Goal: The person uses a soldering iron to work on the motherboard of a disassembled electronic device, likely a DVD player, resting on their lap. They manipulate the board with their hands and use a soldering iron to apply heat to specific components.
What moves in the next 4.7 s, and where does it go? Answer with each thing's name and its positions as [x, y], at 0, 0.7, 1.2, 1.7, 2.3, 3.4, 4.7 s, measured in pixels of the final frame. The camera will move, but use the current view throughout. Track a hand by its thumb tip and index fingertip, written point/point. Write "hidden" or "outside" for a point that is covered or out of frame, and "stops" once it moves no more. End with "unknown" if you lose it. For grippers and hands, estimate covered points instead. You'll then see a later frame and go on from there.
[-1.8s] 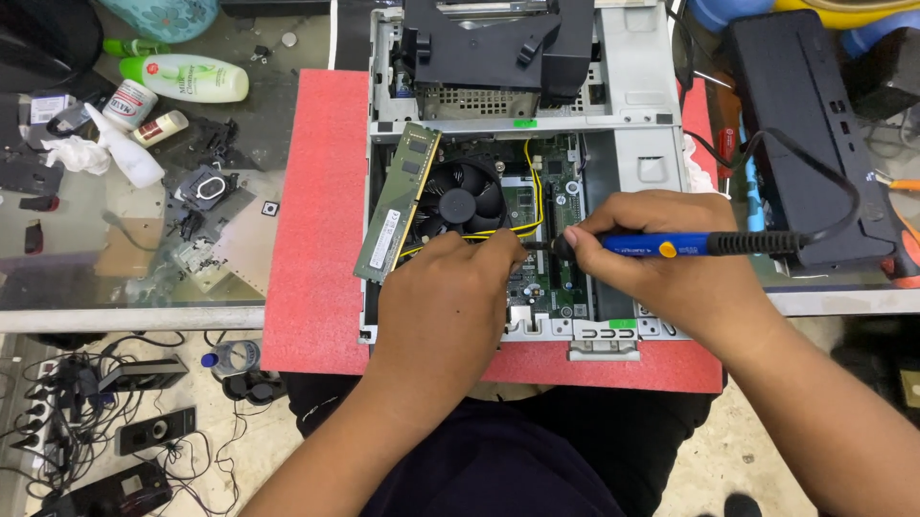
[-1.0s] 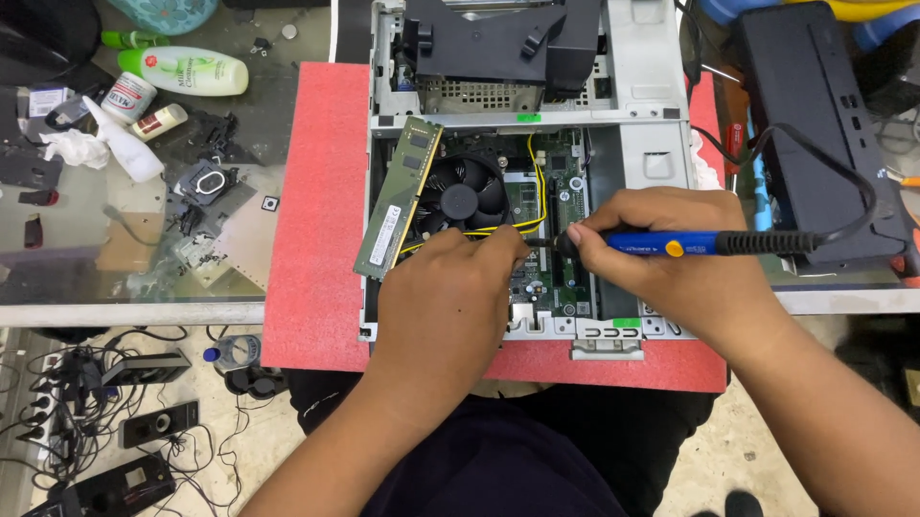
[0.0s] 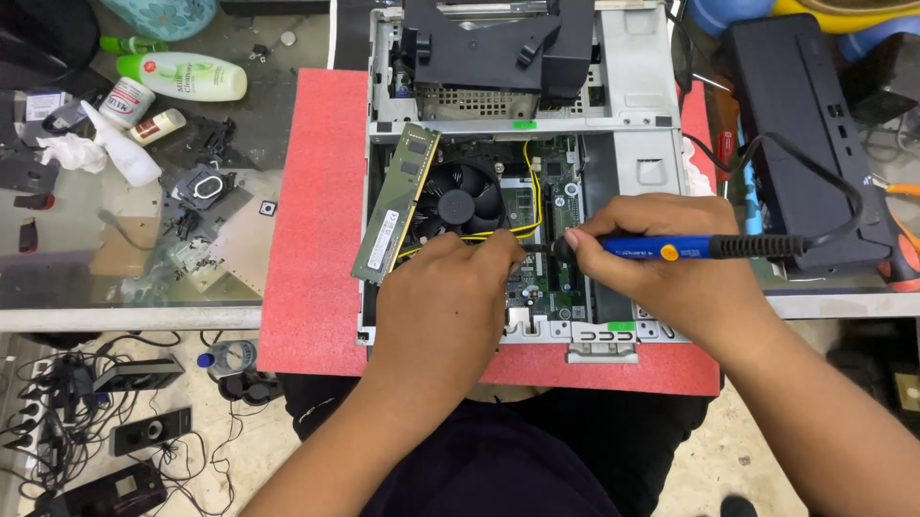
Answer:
blue soldering iron: [640, 247] [638, 248] [641, 248] [641, 248] [643, 247] [897, 186] [837, 279]
metal tweezers: hidden hidden hidden hidden hidden [397, 353] [357, 278]
left hand: [485, 273]/[506, 264] [487, 271]/[507, 264] [490, 268]/[508, 266] [486, 273]/[506, 268] [491, 269]/[505, 271] [415, 335]/[421, 333] [339, 305]/[306, 314]
right hand: [569, 235]/[584, 249] [568, 236]/[583, 248] [570, 236]/[588, 249] [570, 236]/[586, 249] [569, 235]/[588, 250] [888, 201]/[841, 161] [788, 252]/[764, 224]

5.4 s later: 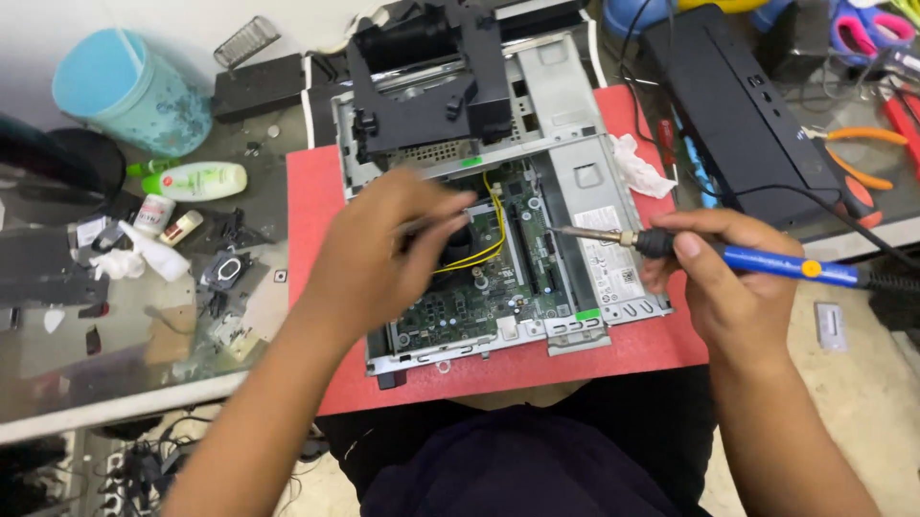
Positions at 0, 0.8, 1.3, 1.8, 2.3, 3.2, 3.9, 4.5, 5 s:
blue soldering iron: [733, 257] [739, 280] [737, 268] [604, 224] [580, 211] stops
metal tweezers: [425, 230] hidden hidden [384, 354] [393, 332] [395, 332] stops
left hand: [455, 221]/[459, 209] [507, 193]/[513, 191] [493, 195]/[495, 193] [396, 353]/[373, 362] [406, 340]/[384, 349] stops
right hand: [676, 239]/[661, 221] [681, 257]/[667, 241] [671, 243]/[661, 221] [549, 216]/[565, 216] [531, 209]/[544, 209] stops

